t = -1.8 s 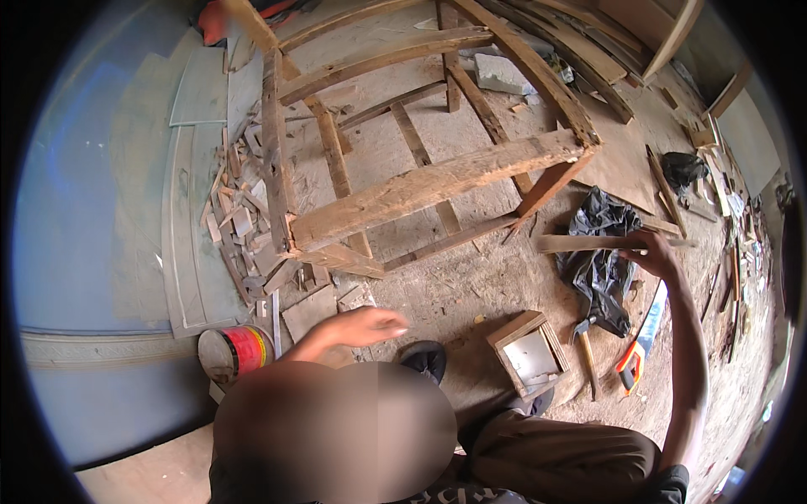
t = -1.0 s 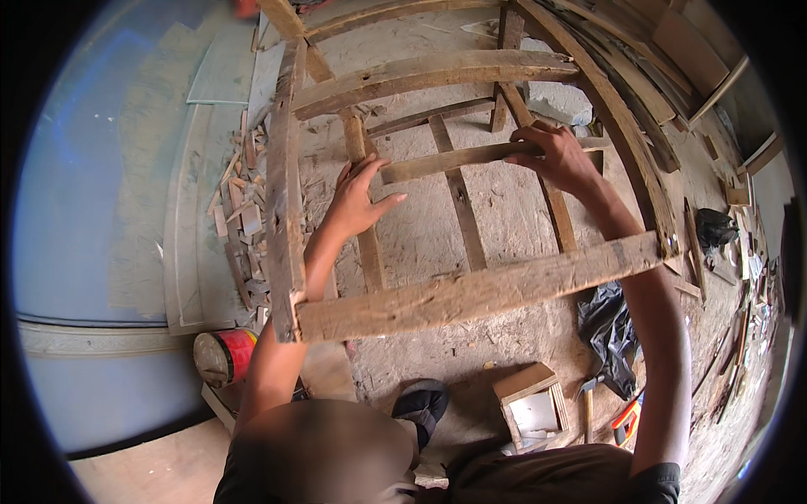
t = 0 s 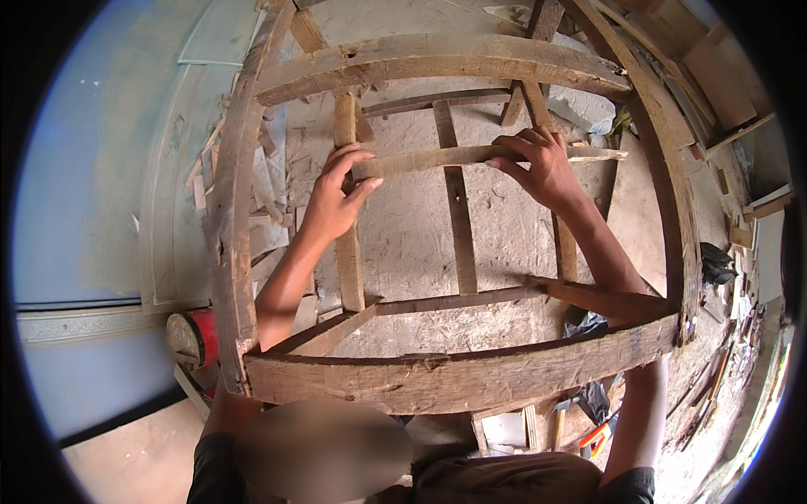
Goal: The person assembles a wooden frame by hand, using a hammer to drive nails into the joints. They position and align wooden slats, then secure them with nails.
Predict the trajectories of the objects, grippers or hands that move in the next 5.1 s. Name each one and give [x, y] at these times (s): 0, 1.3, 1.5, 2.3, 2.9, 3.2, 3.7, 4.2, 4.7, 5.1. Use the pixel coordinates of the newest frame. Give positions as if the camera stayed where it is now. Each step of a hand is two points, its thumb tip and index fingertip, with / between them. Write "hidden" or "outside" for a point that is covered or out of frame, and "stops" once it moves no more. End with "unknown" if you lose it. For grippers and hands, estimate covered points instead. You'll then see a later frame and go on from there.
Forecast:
light brown wooden slat: [479, 155] [439, 171] [441, 171] [446, 169] hidden hidden hidden hidden hidden hidden
left hand: [374, 183]/[365, 159] [362, 189]/[352, 164] [357, 182]/[341, 155] [410, 174]/[404, 157] [407, 169]/[405, 164] [406, 172]/[406, 166] [407, 176]/[405, 170] [425, 176]/[420, 161] [414, 112]/[405, 154] [418, 114]/[404, 152]
right hand: [489, 166]/[495, 144] [502, 175]/[508, 149] [502, 180]/[505, 157] [465, 164]/[487, 124] [465, 171]/[459, 148] [466, 170]/[464, 134] [467, 172]/[459, 142] [472, 169]/[465, 142] [473, 155]/[474, 139] [467, 151]/[484, 145]

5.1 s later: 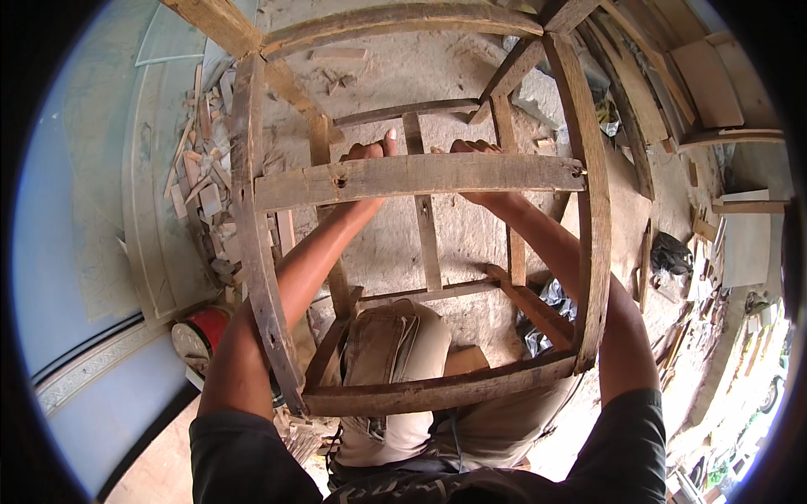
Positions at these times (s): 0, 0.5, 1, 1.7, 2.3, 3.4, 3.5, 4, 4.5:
light brown wooden slat: hidden hidden hidden [433, 184] [431, 181] [448, 164] [446, 162] [471, 175] [476, 176]
left hand: [396, 133]/[383, 166] [400, 135]/[386, 166] [398, 131]/[385, 168] [396, 144]/[382, 180] [397, 142]/[385, 176] [404, 128]/[385, 146] [409, 142]/[386, 156] [453, 189]/[447, 166] [411, 188]/[391, 169]
right hand: [442, 165]/[458, 159] [450, 161]/[455, 156] [450, 165]/[452, 152] [449, 165]/[466, 175] [451, 167]/[466, 173] [499, 184]/[514, 157] [525, 190]/[539, 169] [581, 260]/[590, 241] [579, 302]/[591, 280]

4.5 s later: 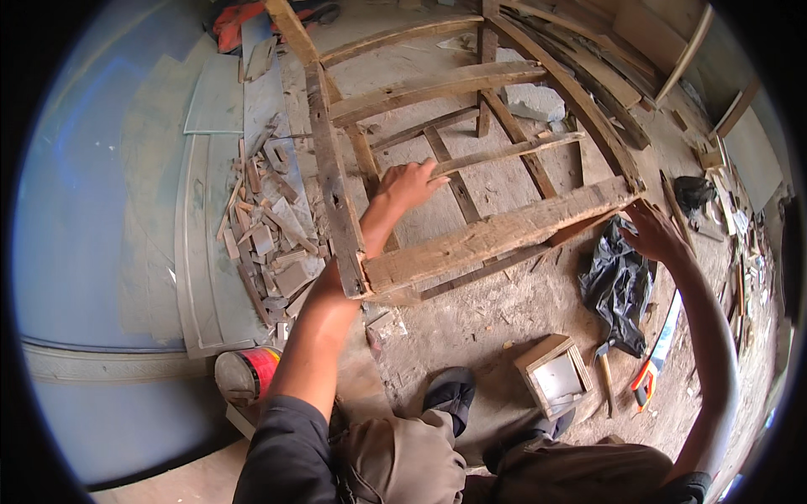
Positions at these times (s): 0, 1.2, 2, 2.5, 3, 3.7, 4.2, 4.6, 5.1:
light brown wooden slat: [489, 156] [456, 165] [459, 162] [454, 160] [456, 165] [483, 155] [603, 253] [584, 259] [584, 259]
left hand: [441, 181]/[420, 174] [400, 198]/[380, 177] [392, 166]/[381, 185] [380, 161]/[379, 189] [368, 157]/[387, 180] [365, 159]/[372, 160] [388, 316]/[390, 313] [506, 324]/[502, 325] [528, 286]/[530, 281]
right hand: [623, 231]/[622, 205] [548, 156]/[543, 136] [537, 133]/[538, 122] [540, 134]/[536, 120] [540, 143]/[540, 126] [565, 166]/[570, 150] [595, 305]/[601, 305] [621, 295]/[638, 287] [613, 272]/[623, 268]

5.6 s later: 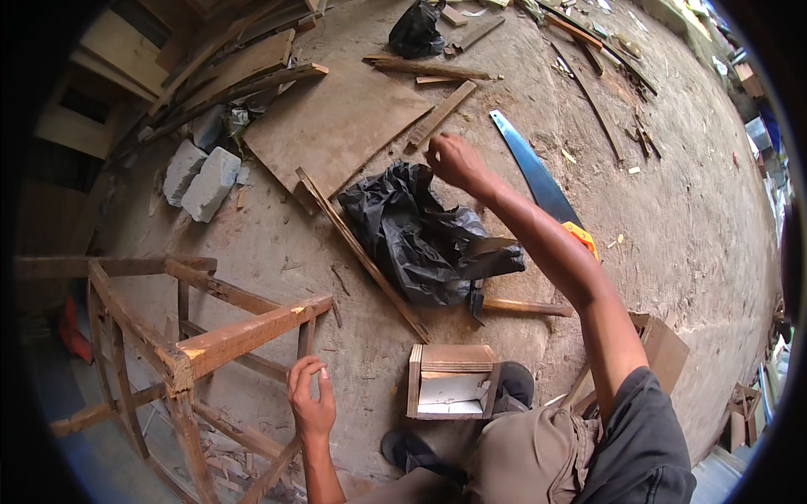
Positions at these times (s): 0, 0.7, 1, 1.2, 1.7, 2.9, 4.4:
thin dark wooden strip: [590, 102] [590, 102] [596, 99] [584, 102] [578, 94] [463, 312] [189, 426]
left hand: [323, 375]/[320, 367] [327, 351]/[311, 339] [325, 356]/[312, 341] [313, 367]/[301, 350] [329, 362]/[314, 344] outside/[222, 503] [192, 417]/[207, 403]
right hand: [430, 158]/[435, 150] [578, 142]/[592, 137] [621, 157]/[627, 154] [603, 156]/[614, 152] [578, 125]/[568, 131] [571, 357]/[586, 350] [276, 436]/[274, 424]

